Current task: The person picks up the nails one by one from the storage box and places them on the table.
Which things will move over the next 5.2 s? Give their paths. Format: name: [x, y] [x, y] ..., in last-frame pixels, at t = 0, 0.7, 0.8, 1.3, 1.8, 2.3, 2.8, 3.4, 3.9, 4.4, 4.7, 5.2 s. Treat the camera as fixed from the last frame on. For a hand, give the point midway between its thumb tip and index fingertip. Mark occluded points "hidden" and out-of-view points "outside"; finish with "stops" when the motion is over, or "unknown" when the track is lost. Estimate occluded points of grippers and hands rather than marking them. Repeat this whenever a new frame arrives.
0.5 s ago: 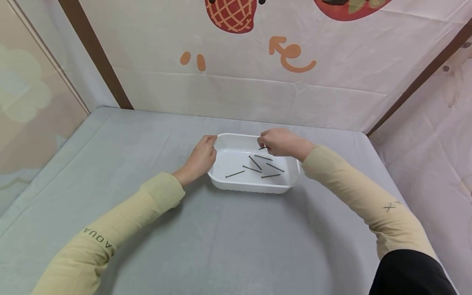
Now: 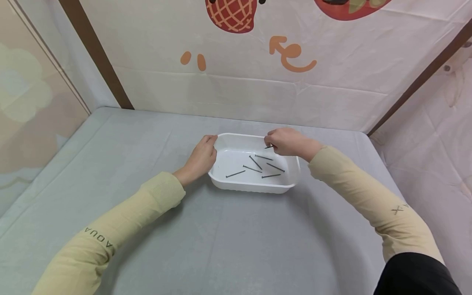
long dark metal nail: [272, 147] [280, 145] [281, 145] [289, 142] [297, 140] [307, 143] [313, 147] [320, 152] [325, 159] [330, 164] [331, 167] [330, 171]
right hand: [264, 146] [272, 145] [272, 145] [281, 143] [288, 141] [296, 143] [303, 146] [310, 152] [314, 157] [319, 162] [320, 165] [320, 169]

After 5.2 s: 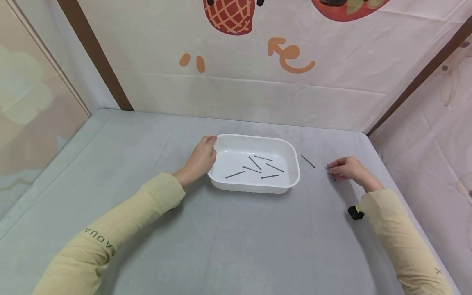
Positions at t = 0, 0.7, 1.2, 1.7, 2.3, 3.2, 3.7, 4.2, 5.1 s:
right hand: [319, 170] [318, 172] [319, 173] [319, 171] [315, 165] [309, 160] [303, 159] [293, 157] [279, 156]

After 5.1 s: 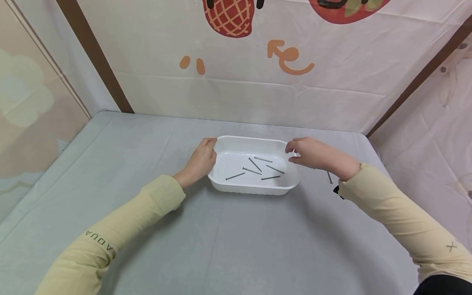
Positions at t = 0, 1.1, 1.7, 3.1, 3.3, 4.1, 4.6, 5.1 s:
right hand: [279, 157] [261, 159] [252, 160] [237, 167] [236, 167] [229, 171] [225, 174] [222, 177]

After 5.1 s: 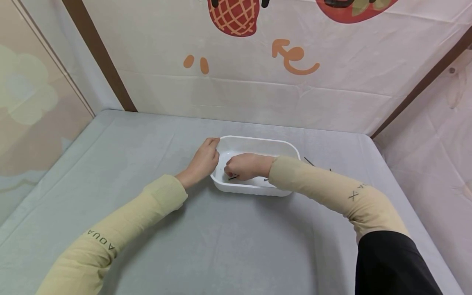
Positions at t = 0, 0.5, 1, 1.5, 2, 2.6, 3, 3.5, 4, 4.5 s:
long dark metal nail: [237, 177] [236, 176] [237, 174] [239, 169] [242, 164] [246, 161] [249, 160] [255, 158] [262, 157] [268, 155]
right hand: [225, 177] [223, 176] [227, 173] [230, 169] [232, 164] [237, 161] [241, 160] [246, 158] [254, 157] [260, 155]

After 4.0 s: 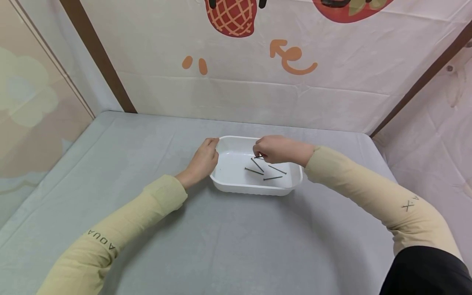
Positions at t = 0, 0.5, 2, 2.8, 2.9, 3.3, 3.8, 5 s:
long dark metal nail: [261, 157] [267, 154] [291, 152] [304, 156] [306, 157] [311, 161] [318, 169] [321, 183]
right hand: [253, 156] [259, 155] [281, 154] [293, 156] [295, 157] [299, 160] [303, 165] [308, 180]

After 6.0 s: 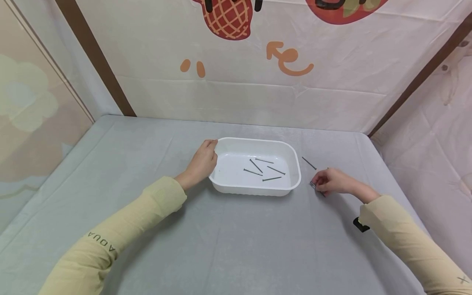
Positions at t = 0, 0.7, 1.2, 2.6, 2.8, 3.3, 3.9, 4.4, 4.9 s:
right hand: [305, 187] [305, 187] [304, 183] [294, 167] [291, 165] [281, 162] [269, 160] [262, 159] [256, 161]

